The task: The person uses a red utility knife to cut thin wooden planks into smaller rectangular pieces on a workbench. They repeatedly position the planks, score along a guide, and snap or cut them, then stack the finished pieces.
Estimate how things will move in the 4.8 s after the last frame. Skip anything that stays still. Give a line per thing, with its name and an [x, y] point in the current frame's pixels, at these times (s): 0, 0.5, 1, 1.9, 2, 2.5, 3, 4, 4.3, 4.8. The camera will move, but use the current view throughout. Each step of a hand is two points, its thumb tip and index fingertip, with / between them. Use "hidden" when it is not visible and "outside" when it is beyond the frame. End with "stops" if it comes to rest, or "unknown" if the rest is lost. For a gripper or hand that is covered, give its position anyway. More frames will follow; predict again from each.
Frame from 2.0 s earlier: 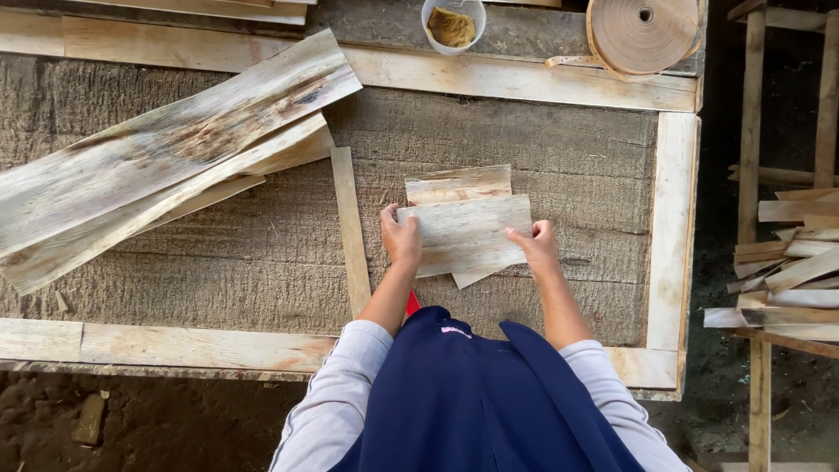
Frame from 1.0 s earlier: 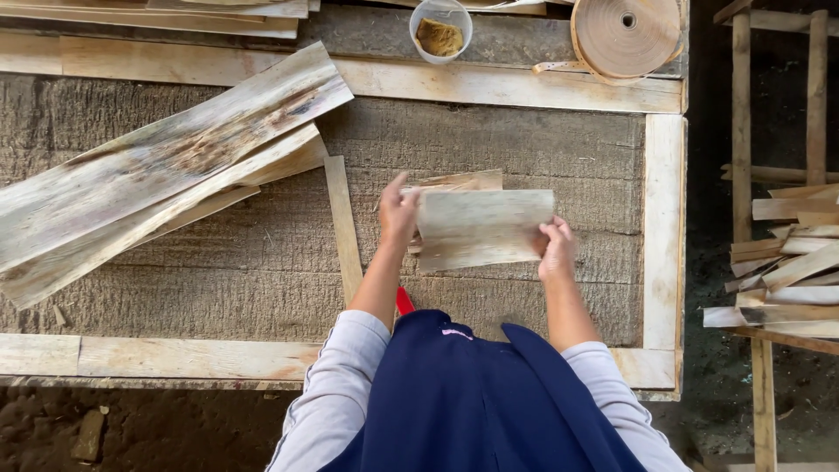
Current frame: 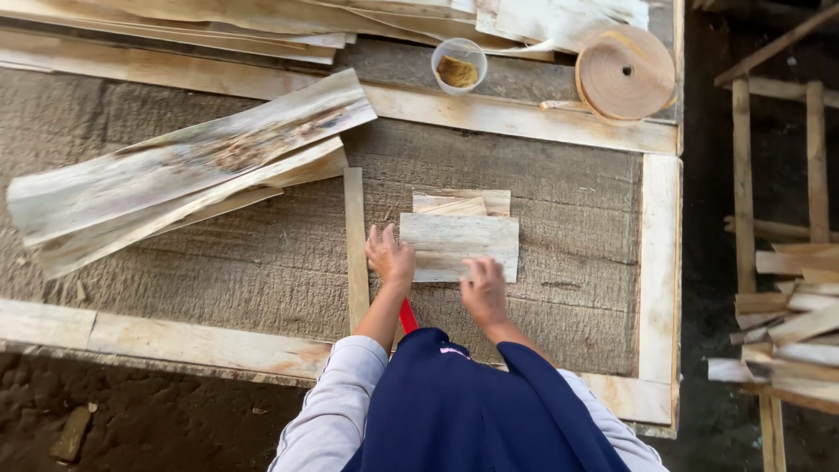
red utility knife: [408, 315] [399, 322] [394, 296] [477, 265] [487, 259] [475, 240] [478, 237] [471, 282] [480, 303] [455, 292]
greyish rectangular veneer piece: [459, 248] [456, 245] [456, 245] [457, 248] [459, 249] [475, 245] [477, 244] [418, 253] [442, 243] [467, 242]
left hand: [403, 247]/[393, 226] [372, 273]/[359, 255] [369, 272]/[366, 254] [409, 256]/[393, 238] [412, 251]/[400, 240] [415, 243]/[411, 227] [433, 224]/[425, 219] [356, 244]/[354, 228] [357, 252]/[360, 247] [364, 264]/[351, 248]
right hand: [464, 279]/[463, 264] [406, 316]/[405, 294] [408, 305]/[412, 296] [478, 275]/[486, 260] [488, 270]/[494, 258] [478, 249]/[481, 239] [478, 252]/[484, 239] [471, 268]/[483, 258] [486, 279]/[503, 273] [463, 291]/[467, 285]

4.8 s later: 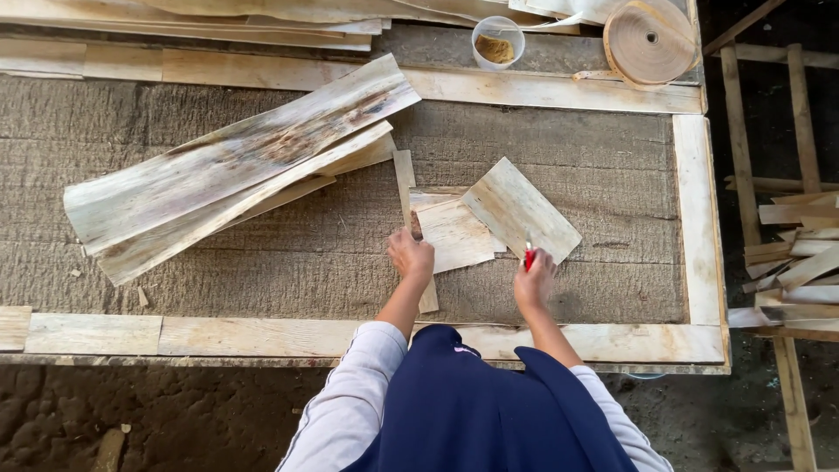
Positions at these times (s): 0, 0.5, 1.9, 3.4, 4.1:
red utility knife: [530, 258] [451, 279] [334, 235] [273, 190] [280, 182]
left hand: [424, 245]/[408, 232] [411, 246]/[412, 236] [282, 218]/[291, 214] [249, 202]/[260, 212] [268, 211]/[276, 213]
right hand: [524, 261]/[527, 255] [439, 288]/[450, 273] [320, 239]/[325, 233] [254, 197]/[243, 175] [270, 163]/[284, 162]

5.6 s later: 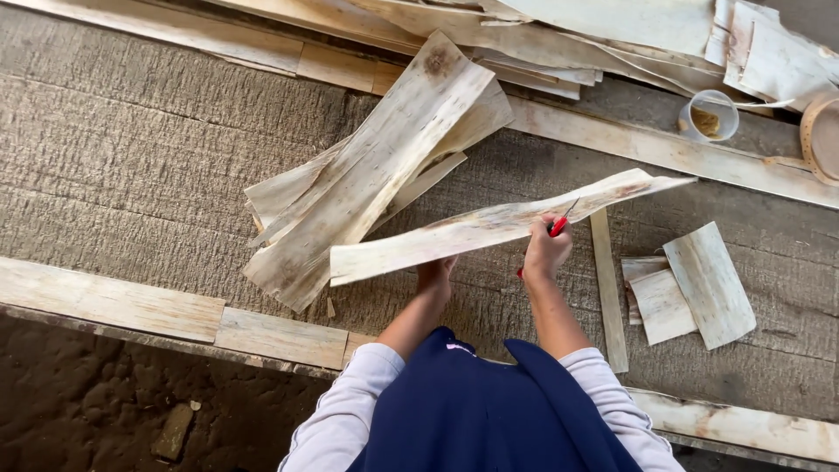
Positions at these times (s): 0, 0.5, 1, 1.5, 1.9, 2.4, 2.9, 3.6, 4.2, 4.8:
red utility knife: [553, 231] [555, 247] [596, 290] [628, 292] [672, 302] [583, 288] [591, 268] [558, 279] [593, 236] [564, 270]
narrow wooden guide strip: [608, 290] [608, 290] [608, 290] [615, 302] [674, 278] [583, 278] [589, 259] [545, 263] [589, 221] [554, 257]
long dark-streaked veneer plank: [505, 224] [487, 228] [503, 249] [517, 244] [552, 238] [589, 249] [588, 250] [588, 248] [593, 246] [607, 243]
left hand: [456, 249]/[445, 242] [449, 267]/[444, 266] [451, 274]/[445, 283] [466, 276]/[458, 283] [502, 271]/[497, 274] [533, 277]/[532, 274] [485, 309]/[486, 268] [491, 306]/[492, 270] [453, 275]/[443, 245] [456, 268]/[456, 247]
right hand: [533, 227]/[544, 220] [528, 244]/[543, 233] [587, 295]/[600, 289] [613, 299]/[623, 299] [665, 297]/[675, 299] [567, 290]/[590, 268] [572, 263]/[592, 248] [537, 259]/[536, 259] [571, 228]/[588, 217] [546, 255]/[549, 259]

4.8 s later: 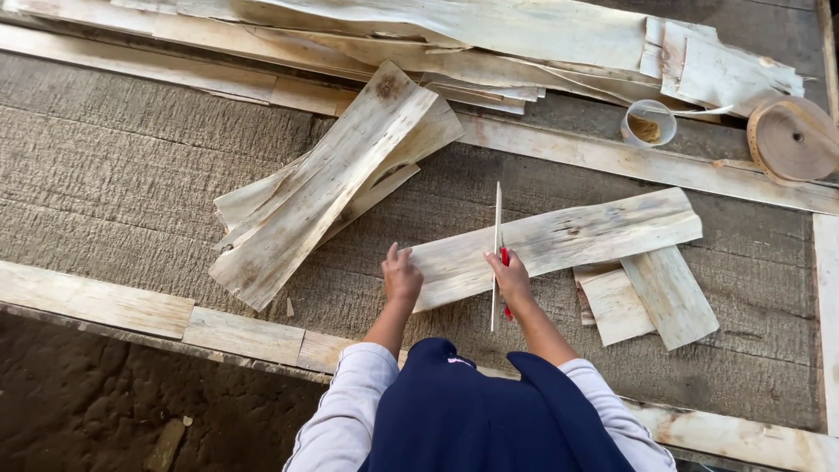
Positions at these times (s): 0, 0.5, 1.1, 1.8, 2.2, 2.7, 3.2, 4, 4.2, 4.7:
red utility knife: [505, 269] [505, 267] [505, 287] [515, 278] [526, 277] [504, 280] [501, 280] [506, 283] [507, 284] [519, 284]
narrow wooden guide strip: [496, 257] [504, 257] [499, 274] [515, 265] [526, 263] [498, 268] stops
left hand: [411, 272]/[411, 252] [443, 279]/[439, 257] [425, 297]/[454, 264] [466, 288]/[462, 264] [472, 281]/[474, 251] [470, 280]/[485, 242] [474, 281]/[488, 243] [490, 278]/[488, 242] stops
right hand: [484, 254]/[493, 260] [486, 265]/[511, 250] [487, 290]/[506, 263] [497, 276]/[523, 255] [506, 278]/[533, 254] [489, 289]/[507, 255] [490, 295]/[507, 260] [494, 295]/[510, 266] [493, 295]/[509, 267] [502, 288]/[514, 268]

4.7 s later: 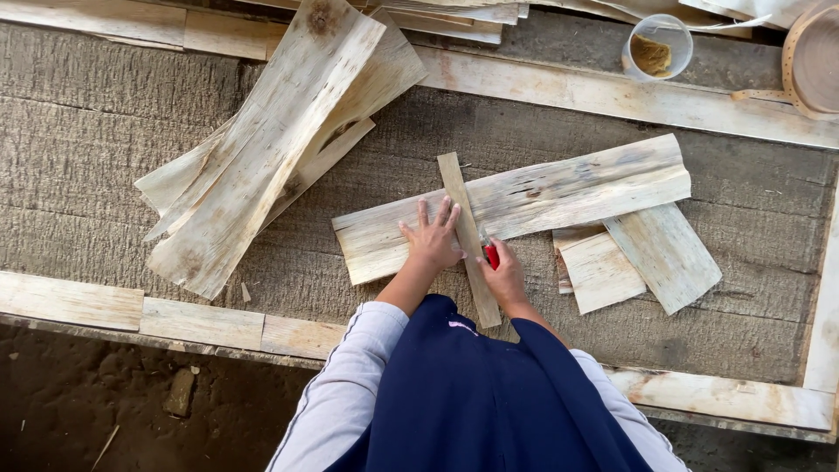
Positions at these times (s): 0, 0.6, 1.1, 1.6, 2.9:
red utility knife: [492, 254] [479, 258] stops
right hand: [473, 260]/[487, 237] [463, 272]/[478, 237] stops

